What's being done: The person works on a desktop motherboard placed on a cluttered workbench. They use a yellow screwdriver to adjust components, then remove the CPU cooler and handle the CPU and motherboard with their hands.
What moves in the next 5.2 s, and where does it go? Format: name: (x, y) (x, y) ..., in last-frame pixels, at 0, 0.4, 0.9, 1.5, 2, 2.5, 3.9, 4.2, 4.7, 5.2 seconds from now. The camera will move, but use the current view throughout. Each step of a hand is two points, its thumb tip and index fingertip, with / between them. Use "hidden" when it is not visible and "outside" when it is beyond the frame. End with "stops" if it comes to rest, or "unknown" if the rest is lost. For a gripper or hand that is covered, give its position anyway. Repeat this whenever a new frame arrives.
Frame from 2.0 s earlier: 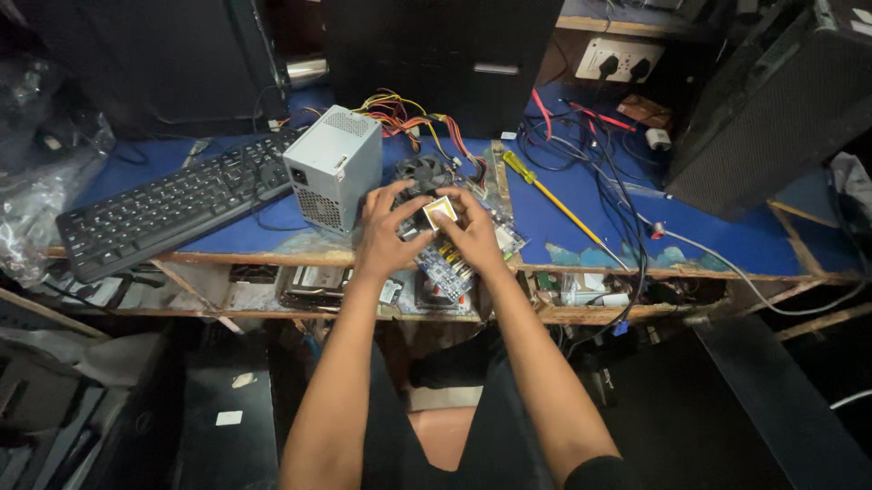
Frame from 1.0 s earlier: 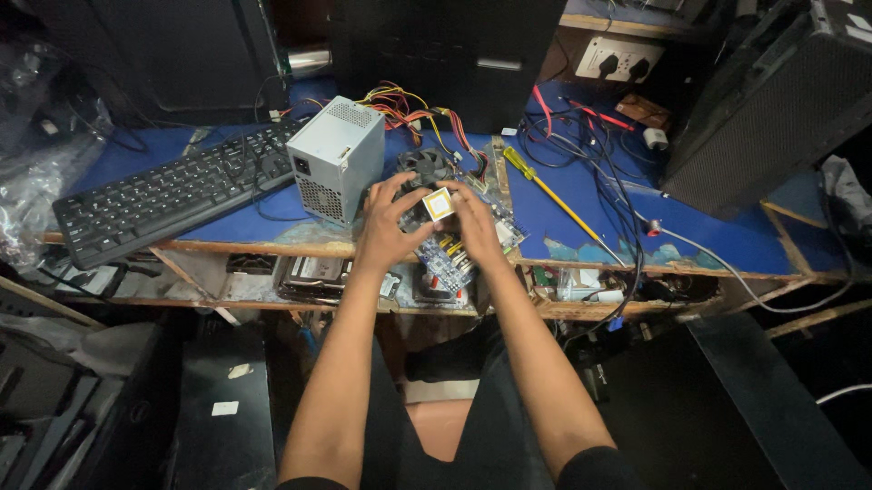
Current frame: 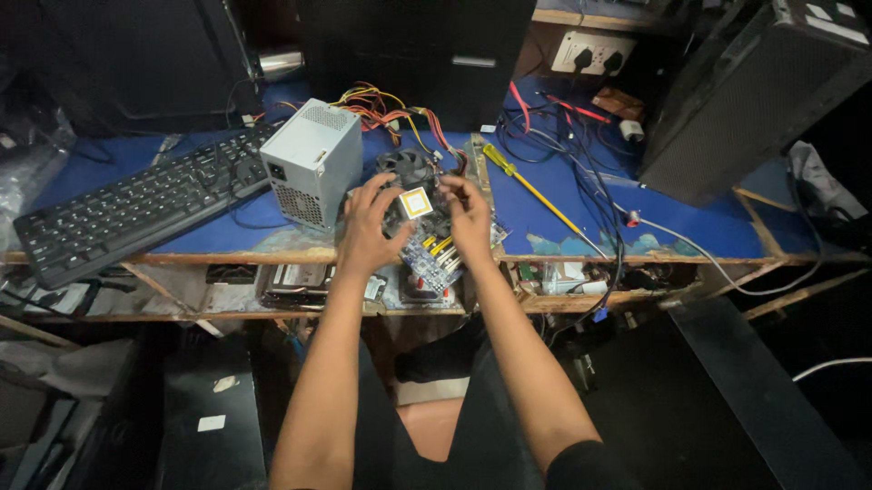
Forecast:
thin metal tweezers: hidden hidden hidden hidden (467, 214) (439, 216) (439, 213) (438, 212) (438, 209) (437, 203)
right hand: (449, 192)/(445, 181) (444, 196)/(439, 193) (587, 208)/(590, 203) (604, 183)/(612, 170) (478, 216)/(477, 205) (442, 221)/(441, 212) (441, 219)/(442, 210) (442, 218)/(443, 210) (444, 217)/(446, 209) (448, 215)/(451, 209)

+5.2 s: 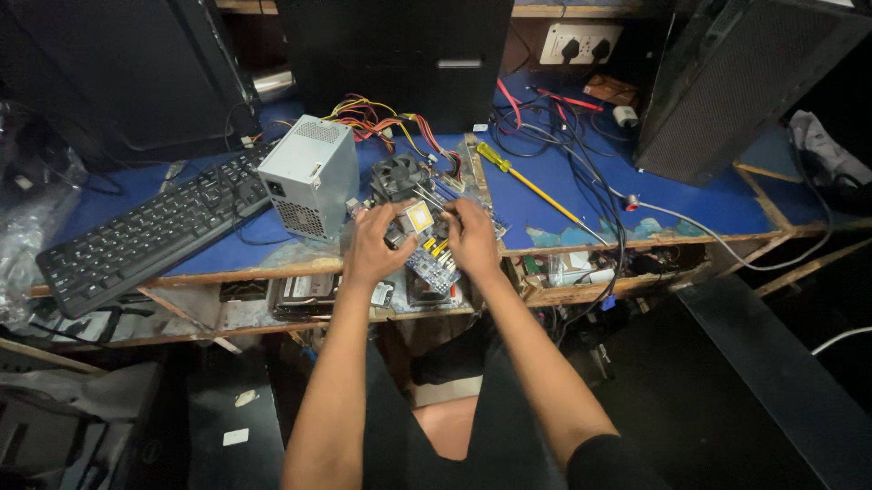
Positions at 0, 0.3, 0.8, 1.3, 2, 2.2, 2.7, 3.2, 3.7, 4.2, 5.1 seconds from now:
thin metal tweezers: (435, 204) (440, 199) (501, 185) (478, 190) (475, 189) (488, 185) (482, 181) (490, 187) (488, 182) (443, 214) (445, 211)
right hand: (447, 215)/(449, 209) (448, 210)/(452, 204) (508, 185)/(512, 179) (487, 188)/(487, 185) (476, 187)/(477, 186) (494, 182)/(491, 194) (488, 173)/(483, 187) (503, 189)/(500, 193) (500, 189)/(498, 183) (450, 221)/(449, 209) (449, 216)/(452, 215)

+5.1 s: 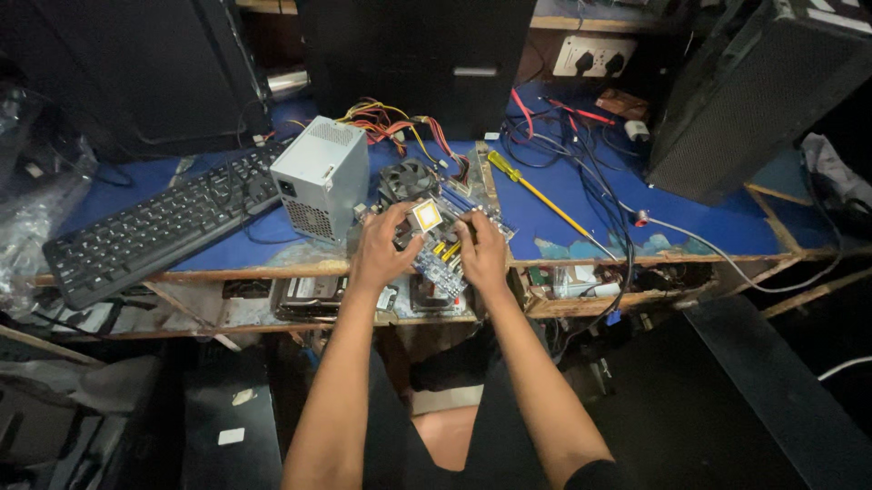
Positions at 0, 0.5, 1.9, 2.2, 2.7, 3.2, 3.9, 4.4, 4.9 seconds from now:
square CPU chip with gold contacts: (428, 215) (426, 214) (425, 212) (420, 214) (413, 225) stops
thin metal tweezers: (454, 218) (451, 219) (452, 216) (447, 221) (438, 232) (432, 229) (434, 225) (438, 221) (428, 233)
right hand: (458, 223)/(460, 222) (456, 224)/(460, 225) (459, 218)/(463, 219) (448, 231)/(451, 223) (438, 240)/(438, 227) (448, 233)/(446, 225) (450, 229)/(449, 224) (449, 227)/(449, 219) (439, 236)/(436, 228)

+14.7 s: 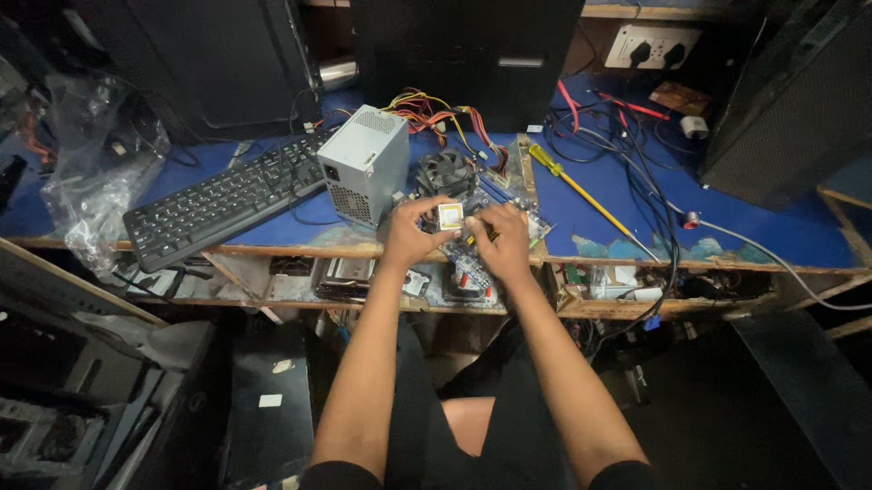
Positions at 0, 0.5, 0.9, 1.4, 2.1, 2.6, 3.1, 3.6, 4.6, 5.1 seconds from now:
left hand: (457, 233)/(451, 202) (456, 233)/(452, 200) (456, 232)/(450, 201) (456, 233)/(450, 201) (457, 231)/(450, 199) (459, 231)/(452, 200) (458, 227)/(445, 204) (457, 225)/(437, 204) (441, 219)/(441, 199) (442, 220)/(444, 203)

